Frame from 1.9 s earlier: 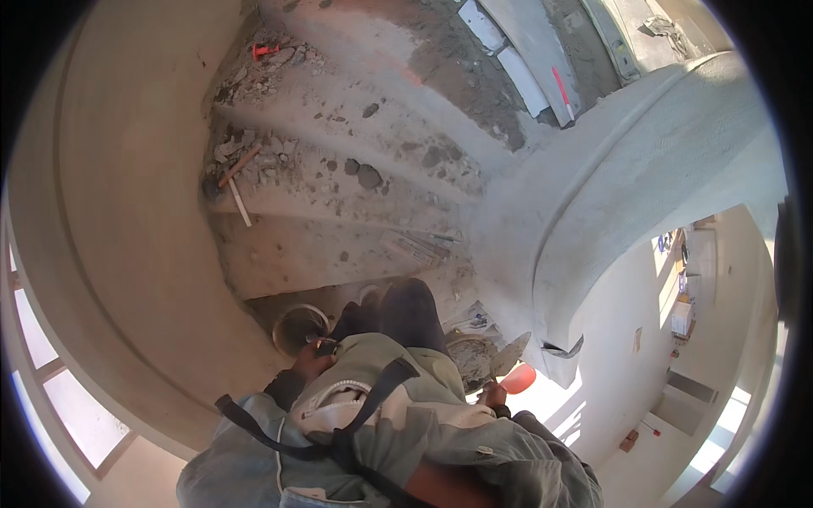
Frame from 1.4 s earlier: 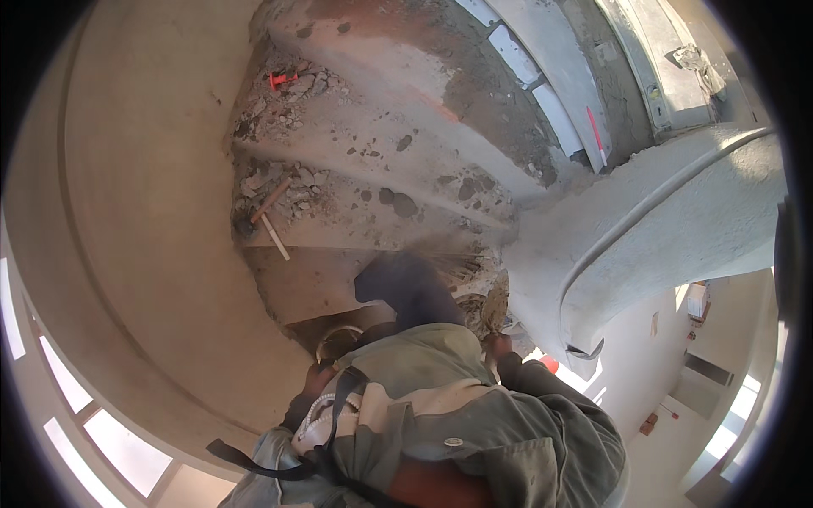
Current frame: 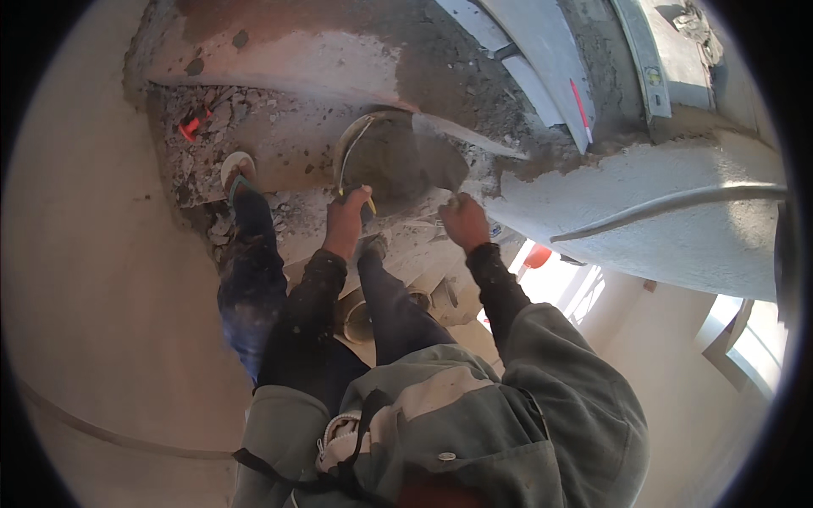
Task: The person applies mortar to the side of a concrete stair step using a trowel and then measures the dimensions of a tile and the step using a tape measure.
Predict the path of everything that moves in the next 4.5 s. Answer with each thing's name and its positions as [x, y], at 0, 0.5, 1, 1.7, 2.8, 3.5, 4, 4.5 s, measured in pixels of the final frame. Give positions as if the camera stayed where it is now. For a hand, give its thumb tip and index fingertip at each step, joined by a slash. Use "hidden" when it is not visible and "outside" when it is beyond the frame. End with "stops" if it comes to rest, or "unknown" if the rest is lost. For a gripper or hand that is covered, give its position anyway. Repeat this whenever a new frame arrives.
steel trowel with wooden handle: [445, 175] [401, 182] [432, 208] [523, 221] [604, 87] outside [608, 87] [584, 31]
yellow and black tape measure: [365, 207] [359, 194] [354, 189] [373, 104] outside outside outside outside
left hand: [362, 190]/[364, 196] [357, 183]/[360, 182] [347, 173]/[352, 175] [367, 90]/[373, 94] outside outside outside outside
right hand: [445, 207]/[456, 199] [403, 200]/[405, 197] [444, 231]/[449, 220] [528, 244]/[523, 249] [596, 78]/[590, 81] outside/[557, 2] [609, 74]/[603, 68] [592, 31]/[588, 23]

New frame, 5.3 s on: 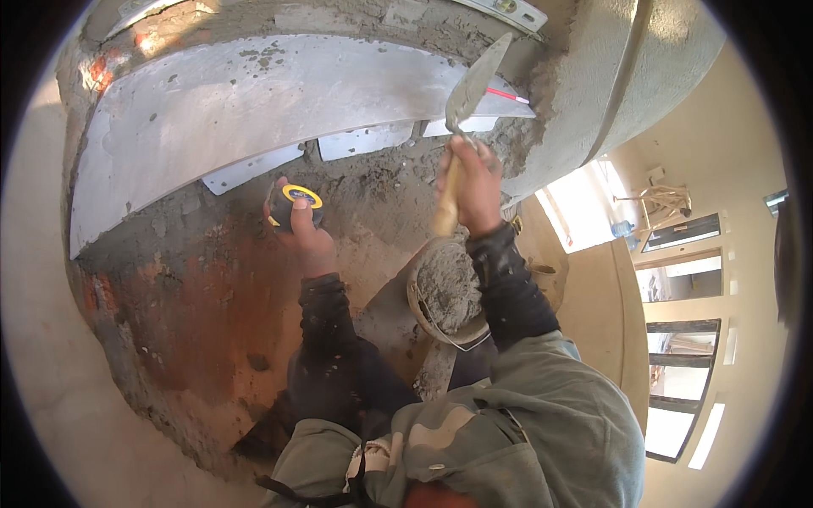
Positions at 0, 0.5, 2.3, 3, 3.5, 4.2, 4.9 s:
steel trowel with wooden handle: [460, 117] [494, 278] [515, 141] [487, 280] [458, 315] [548, 279] [477, 191]
yellow and black tape measure: [296, 206] [403, 244] [364, 211] [440, 273] [420, 259] [364, 214] [368, 212]
left hand: [298, 200]/[279, 181] [415, 236]/[408, 246] [363, 194]/[365, 188] [461, 267]/[441, 280] [436, 240]/[430, 253] [355, 196]/[371, 197] [357, 195]/[373, 192]
right hand: [457, 142]/[449, 150] [502, 297]/[508, 295] [519, 142]/[510, 141] [495, 303]/[501, 296] [456, 336]/[457, 336] [515, 276]/[517, 278] [478, 199]/[464, 200]

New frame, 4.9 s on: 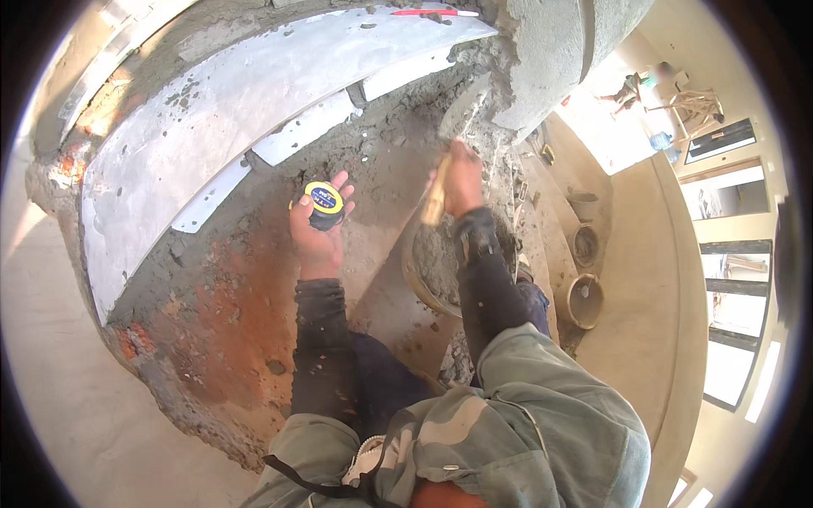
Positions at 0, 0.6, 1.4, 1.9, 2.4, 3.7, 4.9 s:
steel trowel with wooden handle: [455, 137] [352, 150] [390, 170] [492, 241] [469, 285] [492, 126] [438, 104]
yellow and black tape measure: [323, 204] [278, 216] [303, 207] [322, 204] [312, 207] [302, 214] [327, 211]
left hand: [301, 194]/[326, 180] [251, 221]/[278, 191] [277, 208]/[303, 181] [311, 198]/[331, 176] [294, 199]/[316, 179] [288, 211]/[298, 195] [312, 208]/[327, 190]
right hand: [457, 147]/[443, 152] [352, 154]/[342, 167] [401, 187]/[392, 199] [519, 255]/[520, 252] [474, 298]/[480, 308] [465, 127]/[456, 125] [442, 92]/[434, 104]

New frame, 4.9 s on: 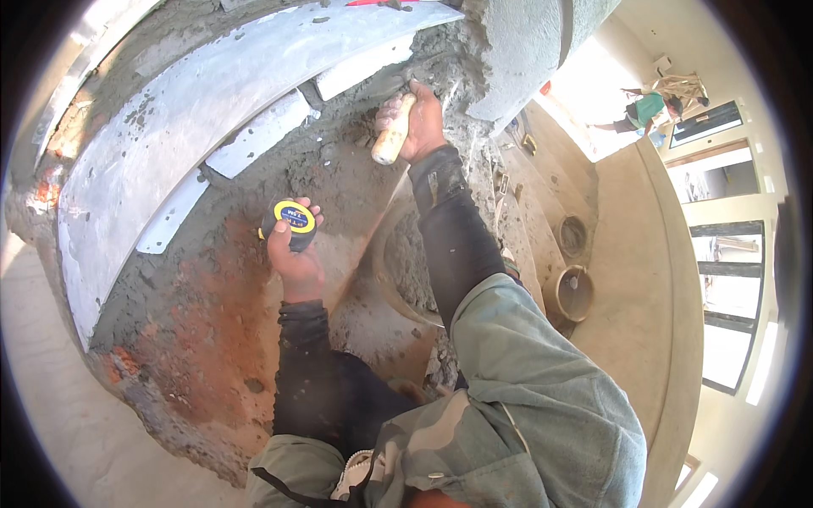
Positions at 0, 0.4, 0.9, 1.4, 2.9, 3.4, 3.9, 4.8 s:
steel trowel with wooden handle: [409, 99] [386, 93] [457, 192] [480, 241] [546, 200] [409, 117] [369, 108] [374, 138]
yellow and black tape measure: [292, 224] [286, 228] [302, 219] [317, 219] [305, 252] [293, 260] stops
left hand: [275, 223]/[291, 201] [271, 226]/[290, 203] [295, 216]/[308, 197] [329, 215]/[327, 204] [331, 253]/[286, 238] [321, 257]/[279, 242] [321, 258]/[278, 241] [316, 251]/[274, 238]
right hand: [413, 85]/[404, 99] [385, 92]/[375, 93] [475, 214]/[475, 218] [500, 257]/[501, 250] [487, 162]/[507, 170] [387, 117]/[399, 117] [353, 102]/[365, 105] [339, 151]/[341, 147]

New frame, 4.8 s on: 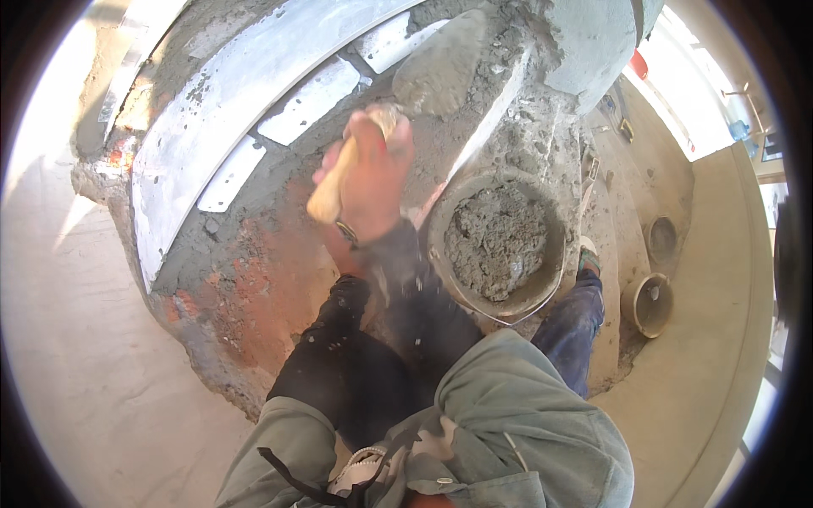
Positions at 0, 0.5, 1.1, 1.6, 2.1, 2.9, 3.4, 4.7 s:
steel trowel with wooden handle: [404, 104] [566, 246] [501, 290] [563, 268] [494, 48] [517, 35] [474, 56] [578, 90]
yellow and black tape measure: [346, 231] [356, 221] [302, 228] stops
left hand: [371, 220]/[332, 204] [381, 215]/[335, 204] [350, 181]/[288, 181] [371, 72]/[276, 98] [369, 62]/[278, 96] [365, 60]/[279, 93] [361, 62]/[274, 94] [396, 156]/[369, 151]
right hand: [361, 120]/[371, 115] [569, 282]/[586, 280] [505, 304]/[518, 314] [611, 285]/[614, 268] [531, 52]/[542, 38] [540, 64]/[547, 59] [498, 63]/[502, 46] [613, 121]/[630, 114]

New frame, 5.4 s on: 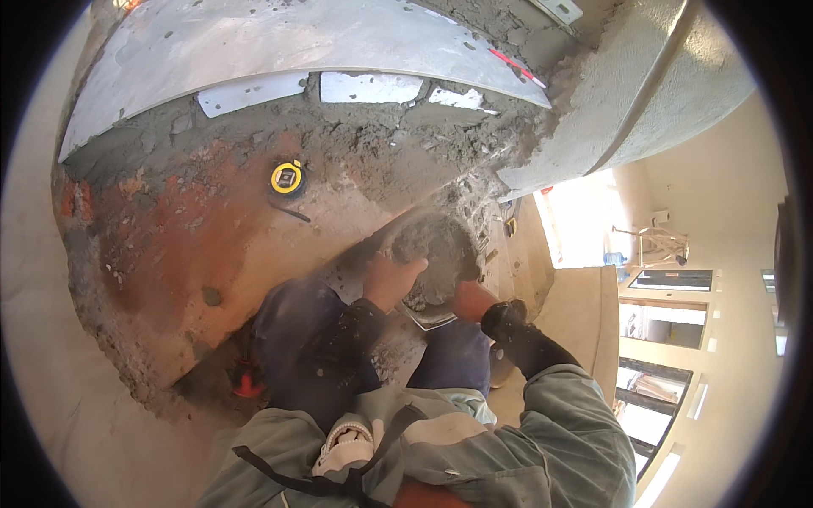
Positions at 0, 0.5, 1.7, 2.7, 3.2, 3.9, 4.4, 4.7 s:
steel trowel with wooden handle: [447, 282] [469, 275] [484, 152] [400, 170] [509, 128] [469, 246] [442, 280] [458, 277]
left hand: [422, 263]/[395, 258] [403, 230]/[386, 236] [360, 189]/[348, 180] [334, 177]/[313, 167] [314, 176]/[291, 165] [386, 277]/[380, 278] [385, 264]/[374, 266] [389, 267]/[369, 276]
right hand: [453, 307]/[461, 306] [468, 289]/[460, 293] [471, 160]/[460, 153] [401, 192]/[393, 200] [509, 146]/[518, 141] [488, 266]/[496, 260] [458, 293]/[468, 284] [476, 284]/[481, 279]

